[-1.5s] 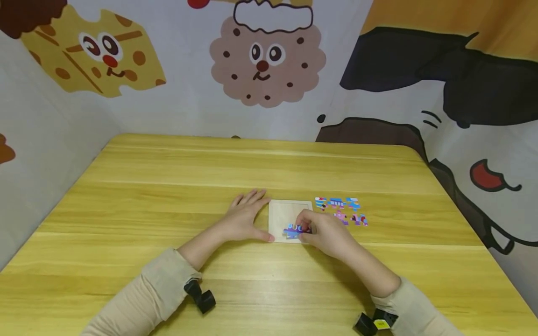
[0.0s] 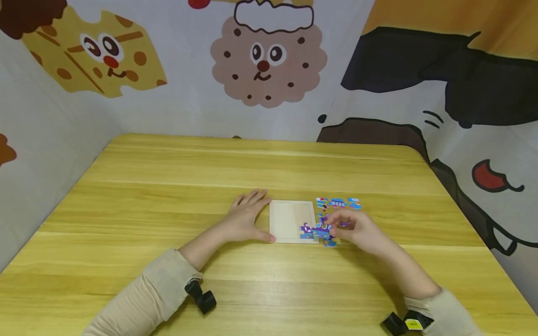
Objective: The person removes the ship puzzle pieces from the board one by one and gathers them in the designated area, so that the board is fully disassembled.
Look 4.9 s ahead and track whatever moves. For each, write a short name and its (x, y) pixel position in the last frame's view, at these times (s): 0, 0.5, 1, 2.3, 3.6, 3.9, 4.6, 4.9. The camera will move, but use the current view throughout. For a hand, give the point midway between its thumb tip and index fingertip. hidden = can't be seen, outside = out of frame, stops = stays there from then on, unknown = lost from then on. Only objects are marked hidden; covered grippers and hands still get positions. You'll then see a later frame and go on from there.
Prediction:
blue and purple ship hull puzzle piece: (323, 231) (342, 233) (350, 236) (346, 239) stops
right hand: (330, 230) (352, 232) (357, 235) (354, 237) (330, 231) (320, 230) (309, 232) (309, 232)

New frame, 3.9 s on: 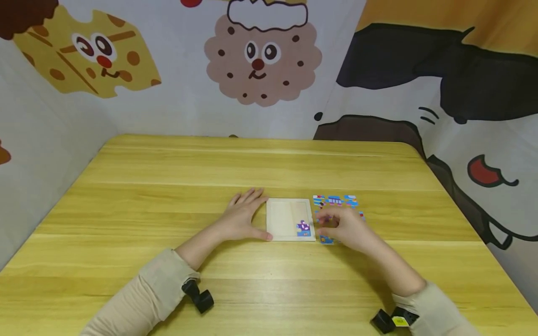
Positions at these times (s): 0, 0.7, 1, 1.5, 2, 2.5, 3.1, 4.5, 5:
corner puzzle piece with life ring: (303, 228) (304, 229) (304, 228) (304, 228) (304, 228) (305, 228) (308, 227) (363, 231) (364, 234)
right hand: (317, 228) (307, 230) (306, 230) (306, 231) (306, 231) (307, 228) (312, 225) (367, 228) (368, 230)

